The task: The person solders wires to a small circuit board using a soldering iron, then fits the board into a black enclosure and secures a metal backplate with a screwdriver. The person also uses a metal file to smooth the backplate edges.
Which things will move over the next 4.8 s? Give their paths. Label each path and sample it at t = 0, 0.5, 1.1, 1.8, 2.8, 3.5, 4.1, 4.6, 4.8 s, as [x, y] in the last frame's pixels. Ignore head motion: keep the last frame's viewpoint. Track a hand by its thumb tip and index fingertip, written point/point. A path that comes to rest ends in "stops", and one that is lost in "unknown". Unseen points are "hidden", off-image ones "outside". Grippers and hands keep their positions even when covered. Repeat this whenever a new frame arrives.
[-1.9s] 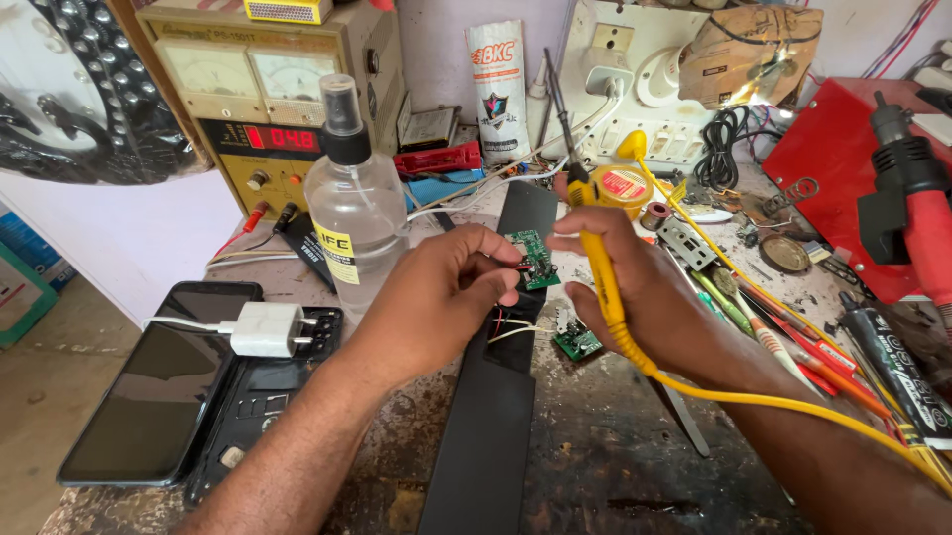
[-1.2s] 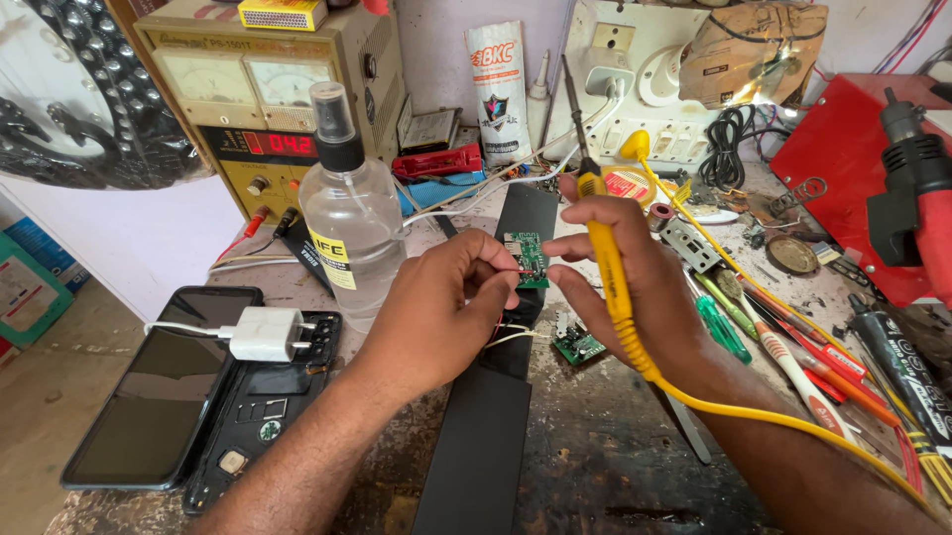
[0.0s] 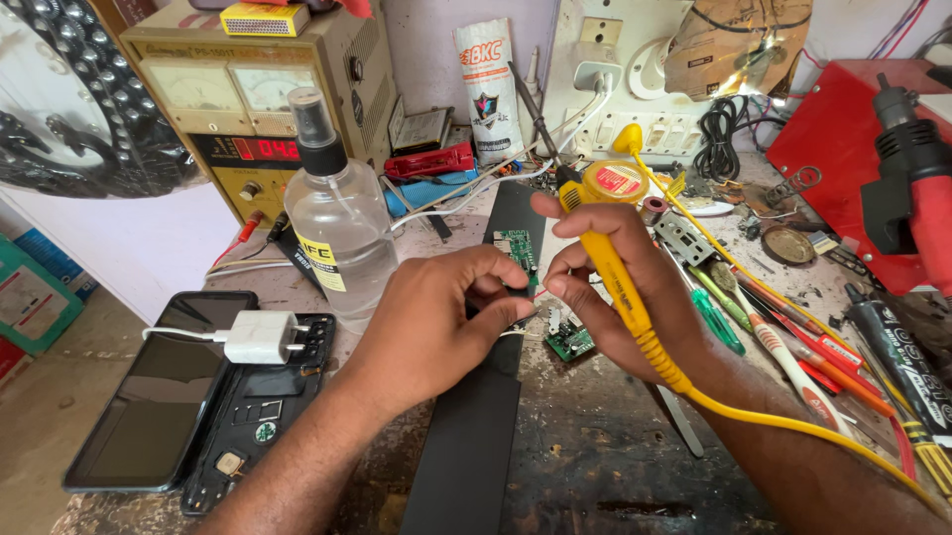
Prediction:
yellow soldering iron: [586, 224] [671, 194] [790, 189] [744, 262] [704, 244] [743, 229] [709, 245] stops
left hand: [520, 308]/[517, 295] [501, 298]/[490, 293] [493, 291]/[481, 291] [498, 293]/[482, 296] stops
right hand: [551, 284]/[564, 234] [614, 223]/[640, 164] [820, 215]/[807, 188] [707, 241]/[720, 244] [655, 230]/[665, 241] [723, 208]/[726, 218] [660, 232]/[667, 241] stops

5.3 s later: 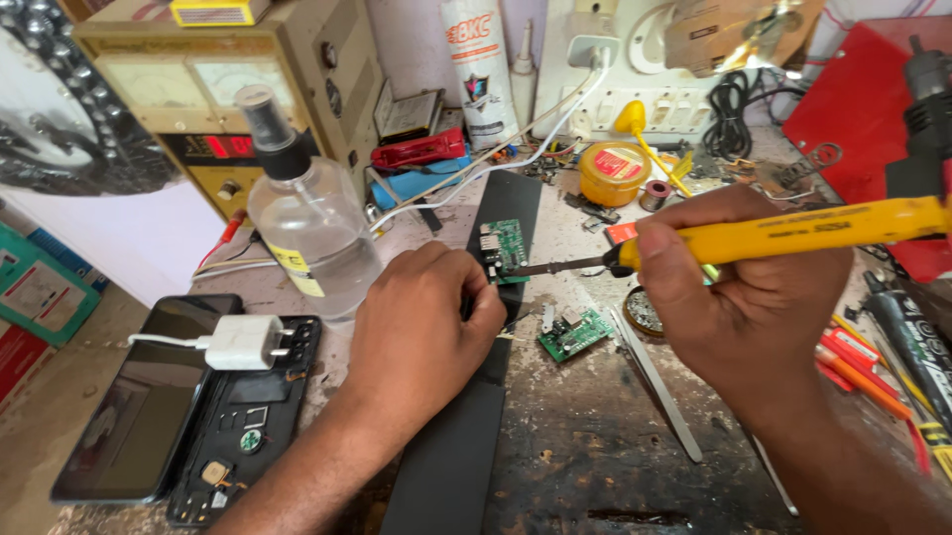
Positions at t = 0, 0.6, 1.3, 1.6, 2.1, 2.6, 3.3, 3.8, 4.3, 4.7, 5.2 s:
yellow soldering iron: [707, 244] [720, 245] [707, 248] [720, 246] [748, 239] [780, 220] [780, 217] [783, 225] [750, 250] [729, 258] [708, 262]
left hand: [488, 296]/[468, 303] [486, 298]/[469, 303] [489, 299]/[469, 303] [487, 298]/[469, 305] [488, 299]/[470, 305] [504, 334]/[494, 316] [496, 295]/[476, 298] [497, 293]/[471, 301] [494, 292]/[477, 293] stops
right hand: [646, 227]/[656, 238] [671, 228]/[676, 239] [649, 233]/[654, 240] [665, 225]/[670, 236] [702, 211]/[704, 217] [775, 198]/[756, 198] [761, 192]/[752, 190] [762, 201]/[751, 200] [704, 227]/[704, 240] [674, 239]/[677, 250] [657, 245]/[663, 250]

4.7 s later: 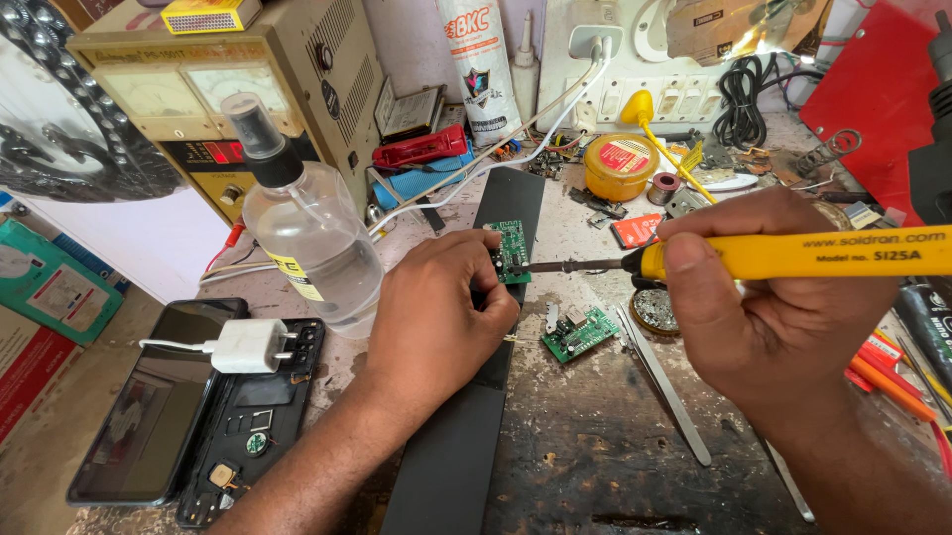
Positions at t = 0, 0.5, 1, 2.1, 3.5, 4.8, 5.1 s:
yellow soldering iron: [736, 257] [714, 261] [726, 253] [719, 240] outside [903, 159] [903, 159]
small green circuit board: [509, 251] [508, 251] [510, 252] [509, 251] [503, 255] [574, 304] [575, 325]
left hand: [495, 292]/[476, 293] [494, 293]/[478, 295] [493, 293]/[477, 296] [493, 294]/[476, 299] [499, 285]/[480, 282] [498, 350]/[488, 302] [495, 354]/[492, 334]
right hand: [677, 238]/[681, 249] [659, 245]/[667, 249] [671, 235]/[675, 246] [675, 214]/[670, 237] outside [550, 353]/[533, 277] [544, 364]/[550, 309]

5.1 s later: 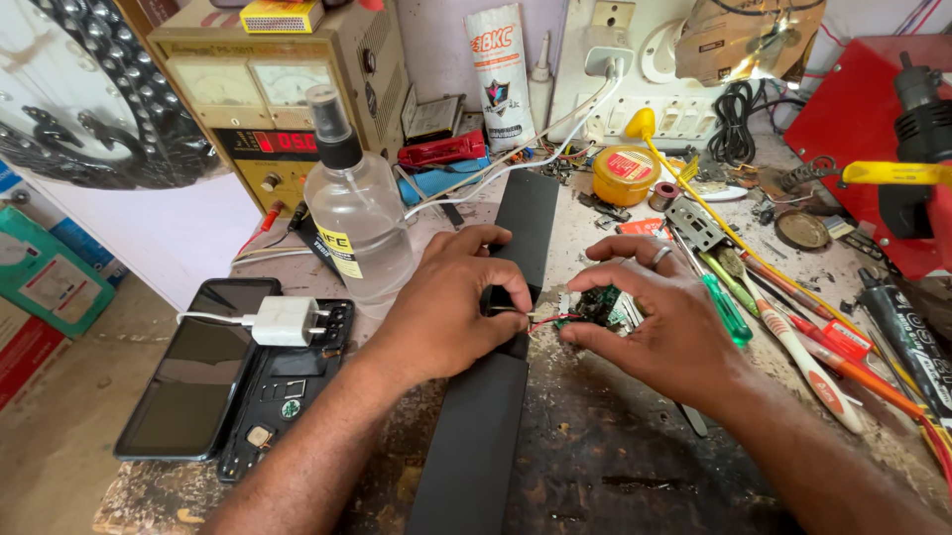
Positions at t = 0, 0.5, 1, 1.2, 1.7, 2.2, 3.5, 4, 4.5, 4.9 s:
small green circuit board: [595, 305] [598, 300] [579, 320] [577, 332] [579, 332] [590, 325] [572, 340] [545, 435] [564, 474] [567, 493]
long black enclosure: [501, 351] [501, 351] [501, 351] [501, 351] [501, 351] [501, 351] [527, 394] [522, 417] [540, 461] [554, 459]
left hand: [522, 327]/[520, 310] [520, 323]/[515, 311] [517, 316]/[515, 305] [511, 317]/[536, 298] [513, 325]/[540, 324] [511, 323]/[527, 316] [545, 427]/[480, 309] [548, 522]/[451, 379] [505, 534]/[480, 390] [516, 456]/[507, 395]
right hand: [566, 338]/[574, 289] [572, 349]/[587, 312] [569, 372]/[582, 333] [568, 384]/[570, 320] [575, 373]/[587, 357] [581, 372]/[594, 346] [572, 394]/[578, 343] [569, 503]/[573, 388] outside/[605, 442] outside/[620, 457]

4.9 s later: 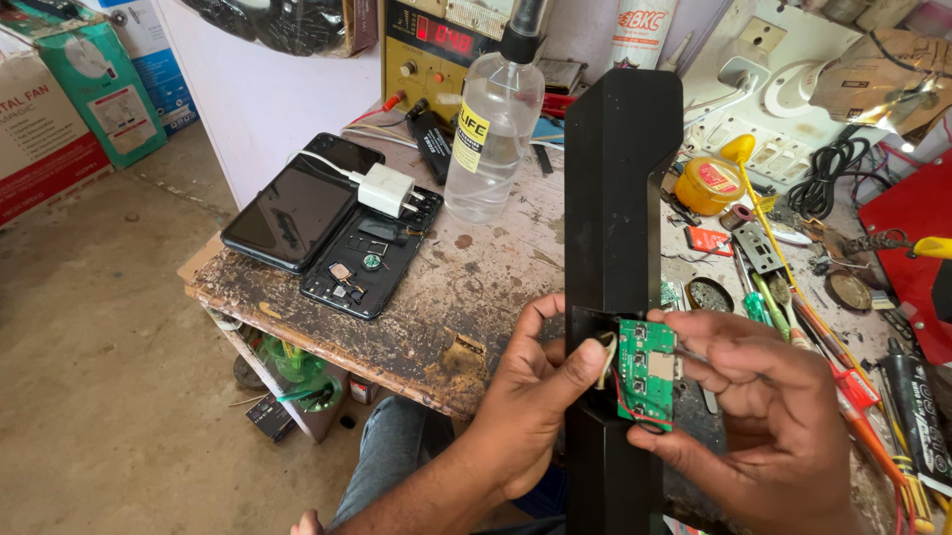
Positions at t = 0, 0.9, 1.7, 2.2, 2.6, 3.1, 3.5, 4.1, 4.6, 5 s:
small green circuit board: [647, 373] [651, 363] [644, 380] [618, 363] [613, 362] [638, 356] [711, 314] [641, 372] [641, 355] [645, 365]
long black enclosure: [611, 369] [596, 366] [591, 373] [585, 364] [585, 365] [586, 364] [597, 365] [588, 359] [596, 369] [595, 368]
left hand: [593, 345]/[586, 304] [599, 361]/[584, 311] [605, 343]/[589, 299] [597, 340]/[579, 298] [588, 343]/[571, 286] [613, 380]/[573, 290] [615, 383]/[576, 288] [616, 360]/[574, 290] [597, 368]/[573, 285] [593, 378]/[569, 282]
right hand: [647, 437]/[722, 345] [647, 424]/[721, 329] [640, 441]/[722, 356] [630, 432]/[670, 342] [638, 399]/[631, 341] [663, 363]/[660, 304] [724, 332]/[760, 292] [658, 366]/[667, 318] [659, 348]/[659, 307] [662, 355]/[666, 307]

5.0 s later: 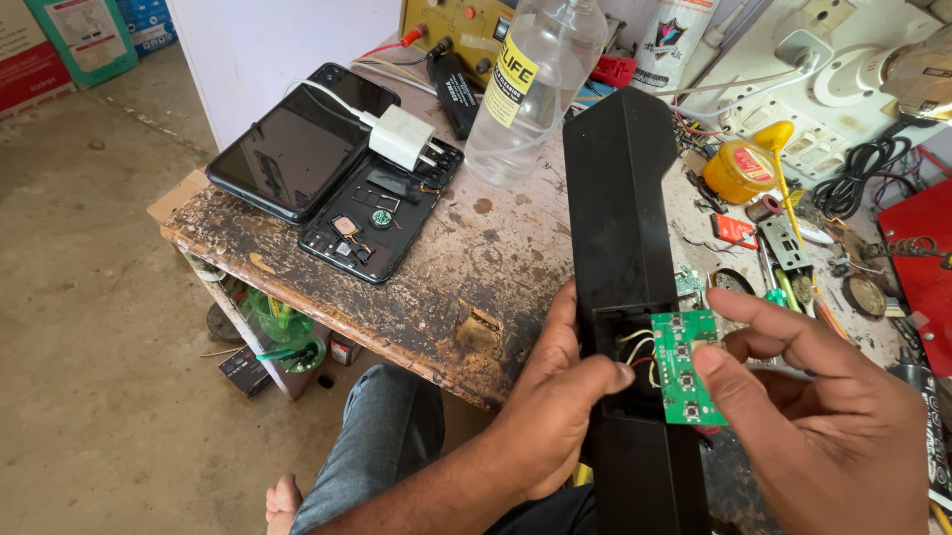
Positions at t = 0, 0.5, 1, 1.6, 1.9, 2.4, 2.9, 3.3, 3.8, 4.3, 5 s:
small green circuit board: [689, 367] [668, 387] [665, 399] [660, 399] [660, 399] [684, 388] [721, 362] [735, 361] [741, 367] [770, 402] [733, 379]
long black enclosure: [635, 364] [628, 383] [632, 395] [628, 397] [630, 396] [663, 383] [699, 356] [711, 353] [731, 365] [773, 399] [742, 377]
left hand: [635, 376]/[613, 266] [639, 355]/[614, 282] [602, 355]/[597, 279] [589, 363]/[599, 268] [588, 358]/[605, 267] [616, 288]/[657, 246] [668, 263]/[702, 223] [683, 262]/[710, 217] [719, 272]/[751, 219] [822, 393]/[834, 270] [768, 359]/[767, 265]
right hand: [711, 359]/[720, 306] [683, 396]/[699, 331] [685, 414]/[693, 351] [679, 411]/[685, 347] [679, 410]/[686, 347] [700, 400]/[719, 338] [733, 368]/[757, 316] [748, 366]/[782, 313] [735, 389]/[820, 343] [762, 421]/[883, 315] [748, 427]/[812, 322]

